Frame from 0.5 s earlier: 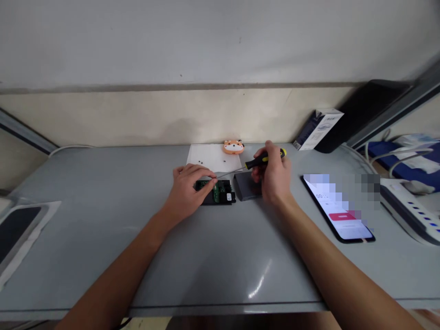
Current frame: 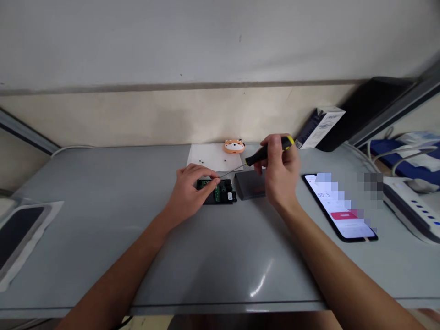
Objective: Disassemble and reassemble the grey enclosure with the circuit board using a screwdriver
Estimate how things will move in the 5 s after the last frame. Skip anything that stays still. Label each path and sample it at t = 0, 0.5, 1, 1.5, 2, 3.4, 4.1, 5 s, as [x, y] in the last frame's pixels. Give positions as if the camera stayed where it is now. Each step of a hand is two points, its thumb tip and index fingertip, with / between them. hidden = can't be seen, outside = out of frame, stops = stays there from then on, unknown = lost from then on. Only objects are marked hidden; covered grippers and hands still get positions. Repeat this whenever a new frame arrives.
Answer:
black and yellow screwdriver: [257, 158] [250, 165] [248, 167] [247, 167] [239, 163] [240, 162] [241, 162] [247, 164]
small black screw: [219, 178] [232, 181] [231, 182] [231, 182] hidden hidden hidden hidden
left hand: [216, 177]/[216, 183] [223, 199]/[224, 176] [224, 201]/[226, 180] [223, 200]/[226, 181] [224, 201]/[222, 189] [224, 201]/[222, 193] stops
right hand: [271, 131]/[263, 147] [248, 147]/[250, 159] [245, 149]/[248, 163] [242, 152]/[248, 164] [228, 153]/[235, 165] [230, 145]/[243, 158] [227, 148]/[239, 163] [247, 133]/[250, 154]

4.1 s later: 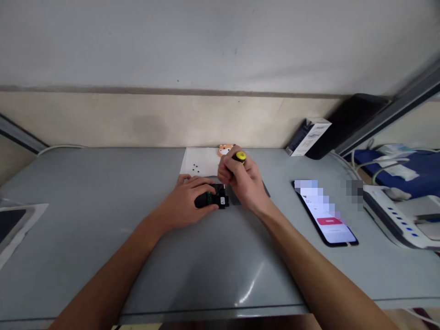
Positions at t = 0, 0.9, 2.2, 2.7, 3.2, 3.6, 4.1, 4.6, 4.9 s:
black and yellow screwdriver: [234, 170] [239, 171] [236, 166] [237, 167] [238, 170] [252, 156] [244, 155] [234, 160] [234, 161]
small black screw: [219, 166] [219, 166] [219, 166] [219, 166] [219, 166] [219, 166] [219, 165] [201, 176] [201, 177]
left hand: [217, 205]/[216, 198] [217, 204]/[216, 197] [217, 203]/[215, 198] [217, 203]/[216, 199] [217, 203]/[215, 199] [216, 204]/[216, 199] [191, 171]/[195, 176] [198, 178]/[199, 178] [200, 179]/[200, 180]
right hand: [221, 156]/[232, 170] [239, 143]/[243, 162] [251, 133]/[238, 152] [249, 138]/[241, 156] [244, 141]/[244, 157] [265, 130]/[252, 150] [255, 139]/[248, 152] [254, 137]/[241, 154] [254, 138]/[242, 156]

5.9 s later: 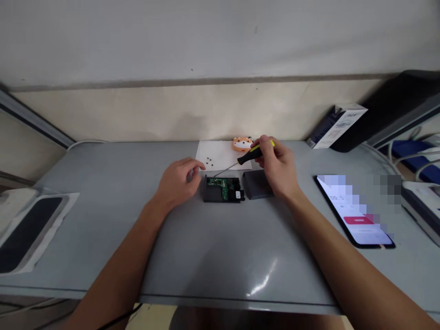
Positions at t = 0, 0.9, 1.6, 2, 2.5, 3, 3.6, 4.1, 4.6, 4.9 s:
black and yellow screwdriver: [245, 158] [235, 160] [222, 154] [222, 154] [222, 153] [223, 151] [230, 158] stops
left hand: [195, 174]/[204, 172] [204, 179]/[212, 182] stops
right hand: [261, 134]/[250, 151] [238, 141]/[235, 154] [228, 119]/[213, 127] [234, 121]/[219, 137] [232, 119]/[214, 134] [233, 119]/[223, 132] [231, 123]/[237, 141] [235, 120]/[235, 141] [239, 124]/[233, 140] [234, 126]/[234, 146]

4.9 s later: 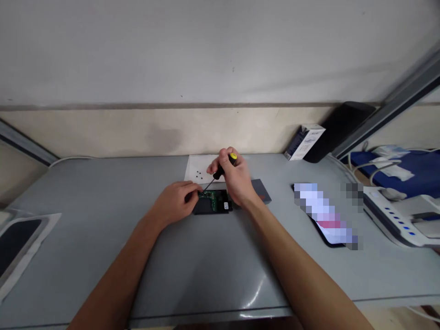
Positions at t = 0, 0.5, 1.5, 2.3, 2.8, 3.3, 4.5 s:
black and yellow screwdriver: [219, 172] [240, 151] [248, 194] [232, 170] [235, 168] [238, 173] [229, 169]
grey enclosure cover: [258, 191] [258, 191] [223, 201] [226, 198] [222, 191] stops
enclosure base with green circuit board: [212, 202] [212, 202] [221, 207] [226, 204] [222, 198] stops
left hand: [195, 192]/[203, 194] [200, 193]/[202, 193] [210, 214]/[211, 182] [213, 204]/[214, 194] [208, 188]/[197, 205] [200, 183]/[205, 183] [186, 181]/[195, 185]
right hand: [220, 147]/[222, 162] [217, 149]/[216, 150] [227, 217]/[217, 193] [246, 152]/[236, 168] [253, 149]/[239, 165] [251, 149]/[244, 167] [240, 153]/[232, 167]

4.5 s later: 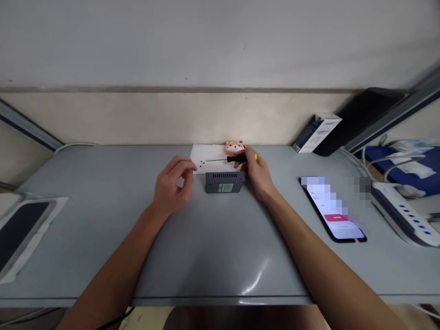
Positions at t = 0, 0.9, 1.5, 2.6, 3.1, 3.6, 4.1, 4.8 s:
black and yellow screwdriver: [233, 159] [256, 159] [265, 162] [256, 157] [225, 161] [227, 159] [239, 155] [252, 153]
grey enclosure cover: [225, 179] [221, 179] [223, 179] [224, 180] [218, 180] [220, 178] [227, 195] [228, 190]
left hand: [188, 169]/[198, 173] [207, 181]/[214, 178] [221, 182]/[228, 178] [223, 183]/[234, 183] [190, 166]/[201, 163] [211, 184]/[209, 175] [214, 182]/[214, 184] [215, 192]/[216, 183]
right hand: [246, 142]/[236, 157] [273, 136]/[265, 154] [278, 137]/[270, 156] [275, 135]/[263, 153] [234, 153]/[227, 159] [237, 149]/[229, 157] [256, 139]/[244, 152] [268, 139]/[259, 151]

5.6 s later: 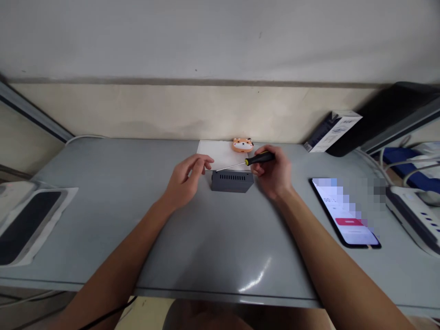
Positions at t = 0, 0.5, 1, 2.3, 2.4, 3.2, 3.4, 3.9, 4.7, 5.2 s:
black and yellow screwdriver: [251, 160] [252, 159] [235, 159] [265, 153] [274, 155] [272, 160] [273, 159] [275, 155] [270, 195] [261, 197]
enclosure base with green circuit board: [232, 176] [232, 176] [232, 176] [234, 176] [233, 177] [236, 177] [237, 177] [231, 175] [230, 188] [231, 189]
left hand: [204, 157]/[214, 164] [205, 172]/[216, 175] [184, 157]/[195, 162] [225, 181]/[235, 177] [223, 181]/[232, 179] [231, 181]/[242, 174] [232, 182]/[246, 176] [217, 182]/[226, 173] [218, 172]/[220, 173] [211, 166]/[216, 168]
right hand: [264, 145]/[260, 154] [266, 141]/[260, 153] [246, 145]/[239, 157] [280, 137]/[276, 148] [286, 138]/[284, 150] [283, 143]/[281, 152] [284, 142]/[284, 152] [291, 141]/[288, 150] [272, 178]/[277, 203] [270, 176]/[264, 198]

